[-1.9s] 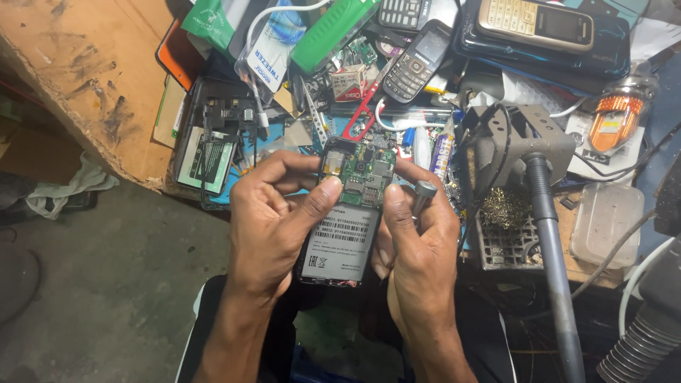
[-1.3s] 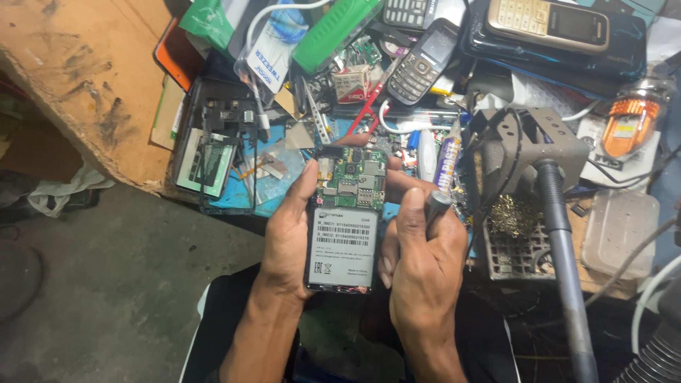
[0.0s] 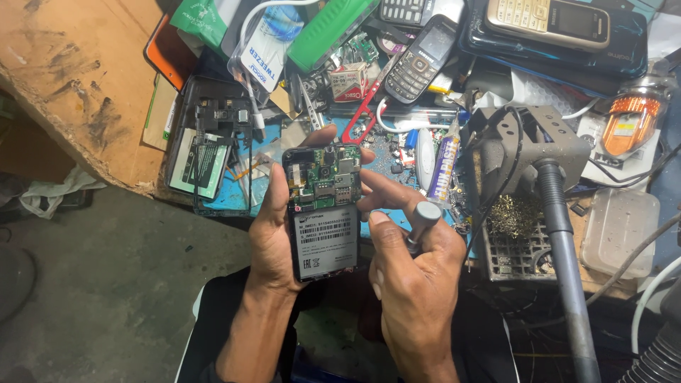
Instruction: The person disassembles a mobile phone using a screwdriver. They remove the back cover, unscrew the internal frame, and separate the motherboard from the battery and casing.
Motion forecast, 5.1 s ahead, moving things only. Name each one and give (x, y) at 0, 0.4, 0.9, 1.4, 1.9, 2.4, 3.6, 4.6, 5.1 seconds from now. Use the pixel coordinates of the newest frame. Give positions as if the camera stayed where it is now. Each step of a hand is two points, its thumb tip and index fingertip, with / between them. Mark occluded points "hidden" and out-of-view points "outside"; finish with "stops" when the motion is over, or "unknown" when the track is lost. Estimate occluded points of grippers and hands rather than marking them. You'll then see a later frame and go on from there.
opened smartphone with exposed green circuit board: (325, 212) (325, 213) (335, 216) (341, 220) (343, 222) (332, 218) (311, 205) (303, 196) (299, 199)
gray precision screwdriver: (419, 229) (421, 221) (422, 222) (413, 220) (413, 215) (406, 212) (376, 223) (339, 237) (346, 237)
left hand: (269, 165)/(331, 132) (272, 168)/(331, 131) (295, 180)/(352, 141) (313, 202)/(365, 150) (323, 206)/(373, 164) (285, 166)/(349, 150) (248, 154)/(306, 131) (238, 153)/(297, 125) (231, 157)/(292, 124)
right hand: (376, 216)/(369, 177) (382, 212)/(369, 183) (377, 202)/(379, 166) (348, 205)/(381, 166) (350, 205)/(384, 174) (335, 213)/(369, 159) (346, 221)/(346, 204) (333, 221)/(329, 202) (329, 226)/(319, 207)

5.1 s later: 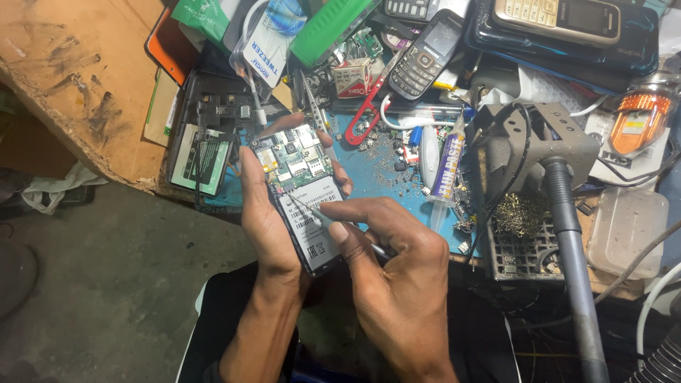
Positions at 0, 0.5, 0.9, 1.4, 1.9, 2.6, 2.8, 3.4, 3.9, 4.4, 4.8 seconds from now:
opened smartphone with exposed green circuit board: (303, 196) (307, 191) (311, 194) (318, 197) (326, 198) (336, 194) (331, 197) (339, 218) (348, 225) (337, 208) (316, 196)
gray precision screwdriver: (351, 235) (343, 242) (340, 243) (353, 243) (373, 229) (388, 219) (367, 223) (396, 224) (398, 222) (409, 195) (386, 225)
left hand: (235, 153)/(297, 120) (254, 147)/(301, 122) (274, 146)/(308, 119) (289, 151)/(310, 110) (309, 150)/(311, 113) (348, 185)/(314, 122) (321, 173)/(316, 116) (316, 179)/(368, 132) (340, 178)/(387, 146) (302, 155)/(346, 119) (262, 143)/(310, 121)
right hand: (334, 224)/(324, 204) (312, 245)/(328, 223) (308, 247)/(321, 239) (334, 253)/(334, 240) (343, 230)/(346, 219) (355, 216)/(361, 215) (338, 228)/(342, 218) (344, 217)/(358, 164) (352, 218)/(373, 187) (402, 195)/(391, 151) (373, 224)/(364, 194)

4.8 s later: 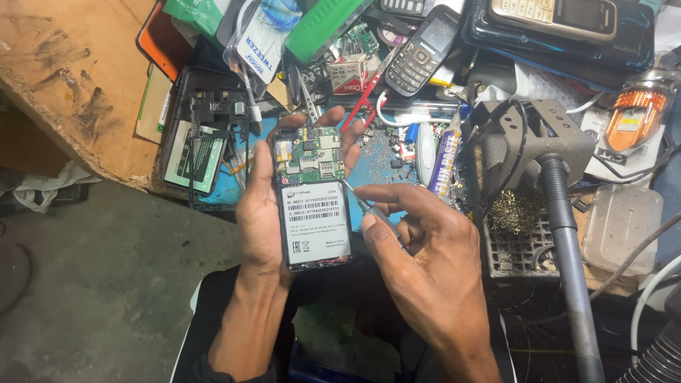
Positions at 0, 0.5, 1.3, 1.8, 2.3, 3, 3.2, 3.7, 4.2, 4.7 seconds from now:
opened smartphone with exposed green circuit board: (312, 193) (316, 196) (307, 191) (305, 198) (304, 205) (300, 215) (297, 218) (294, 219) stops
gray precision screwdriver: (382, 221) (381, 229) (369, 226) (382, 224) (384, 231) (390, 236) (394, 238) (385, 236) (379, 232) (379, 231)
left hand: (257, 140)/(305, 117) (270, 145)/(307, 127) (252, 144)/(289, 121) (252, 146)/(289, 123) (255, 149)/(295, 128) (258, 144)/(304, 145) (258, 149)/(307, 148) (255, 145)/(305, 149) stops
right hand: (369, 221)/(360, 191) (366, 218)/(364, 197) (349, 211)/(344, 190) (363, 219)/(354, 193) (361, 233)/(353, 200) (371, 242)/(356, 212) (375, 245)/(359, 214) (363, 240)/(353, 210) (360, 240)/(350, 216) (358, 237)/(349, 214)

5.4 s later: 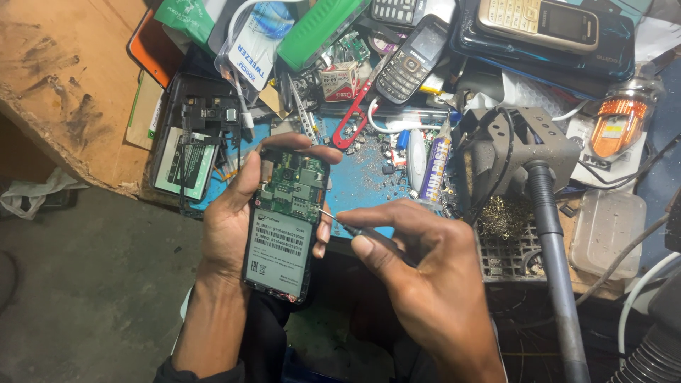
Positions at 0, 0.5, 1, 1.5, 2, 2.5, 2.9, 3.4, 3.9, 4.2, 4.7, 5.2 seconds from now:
opened smartphone with exposed green circuit board: (286, 223) (295, 226) (299, 228) (298, 228) (294, 230) (289, 232) (284, 231) (284, 231) (278, 209) (276, 211) (279, 212) (288, 211)
gray precision screwdriver: (377, 238) (398, 235) (397, 235) (388, 228) (379, 235) (366, 244) (361, 245) (346, 249) (372, 230) (371, 247) (368, 251) (375, 254)
left hand: (243, 151)/(302, 144) (257, 154)/(322, 140) (266, 158)/(333, 150) (262, 159)/(327, 150) (252, 158)/(314, 150) (247, 163)/(300, 152) (241, 165)/(292, 151) (239, 163)/(287, 149) (223, 146)/(277, 128) (221, 148)/(275, 122) (224, 149)/(277, 125) (237, 149)/(299, 135)
right hand: (359, 244)/(347, 218) (376, 238)/(364, 211) (376, 237)/(362, 209) (367, 229)/(358, 207) (356, 235)/(350, 204) (341, 242)/(334, 209) (335, 246)/(330, 212) (335, 239)/(323, 209) (364, 226)/(351, 205) (349, 244)/(332, 217) (348, 249)/(331, 217) (354, 251)/(338, 224)

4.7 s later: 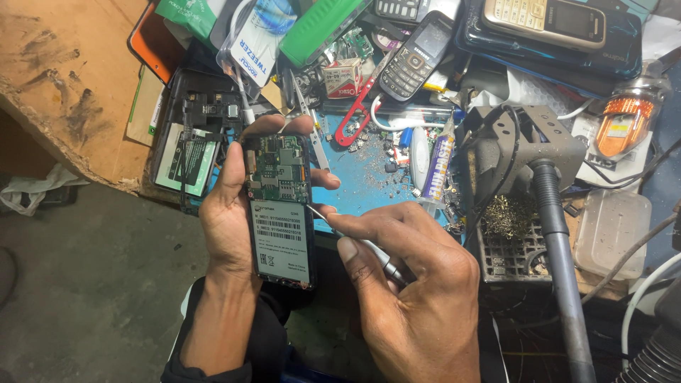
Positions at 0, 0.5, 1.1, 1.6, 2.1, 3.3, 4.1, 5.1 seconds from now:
opened smartphone with exposed green circuit board: (280, 210) (289, 208) (278, 205) (271, 200) (278, 200) (224, 178) (226, 179) (236, 182)
gray precision screwdriver: (369, 249) (376, 252) (354, 239) (369, 255) (373, 259) (364, 258) (367, 261) (355, 252)
left hand: (225, 146)/(278, 122) (238, 146)/(300, 132) (232, 141)/(280, 127) (226, 143)/(263, 120) (226, 142)/(270, 118) (109, 140)/(180, 118) (112, 142)/(182, 113) (133, 142)/(197, 117)
right hand: (349, 248)/(332, 215) (355, 249)/(339, 222) (342, 239)/(332, 222) (349, 259)/(334, 235) (352, 259)/(335, 238) (336, 260)/(328, 237) (338, 262)/(336, 238) (336, 257)/(327, 244)

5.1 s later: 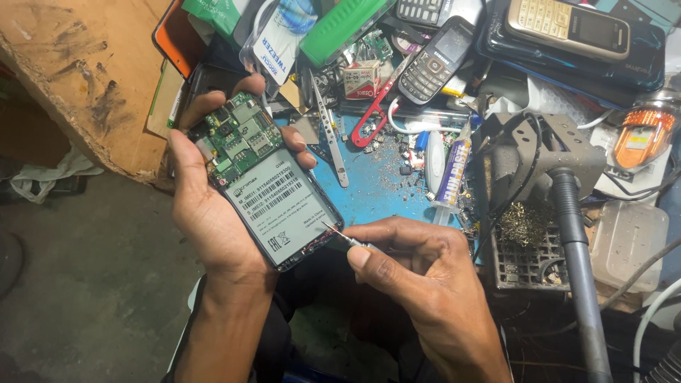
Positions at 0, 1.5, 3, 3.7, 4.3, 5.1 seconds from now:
opened smartphone with exposed green circuit board: (261, 177) (286, 157) (349, 161) (339, 160) (348, 167) (341, 164)
gray precision screwdriver: (375, 253) (370, 225) (363, 251) (357, 243) (371, 246) (358, 236)
left hand: (162, 133)/(227, 110) (178, 135)/(238, 81) (263, 146)/(310, 114) (233, 143)/(282, 101) (250, 139)/(311, 112) (241, 137)/(296, 99)
right hand: (356, 257)/(345, 243) (355, 225)/(368, 195) (346, 245)/(347, 220) (338, 245)/(336, 221) (349, 245)/(349, 219) (341, 235)/(342, 210)

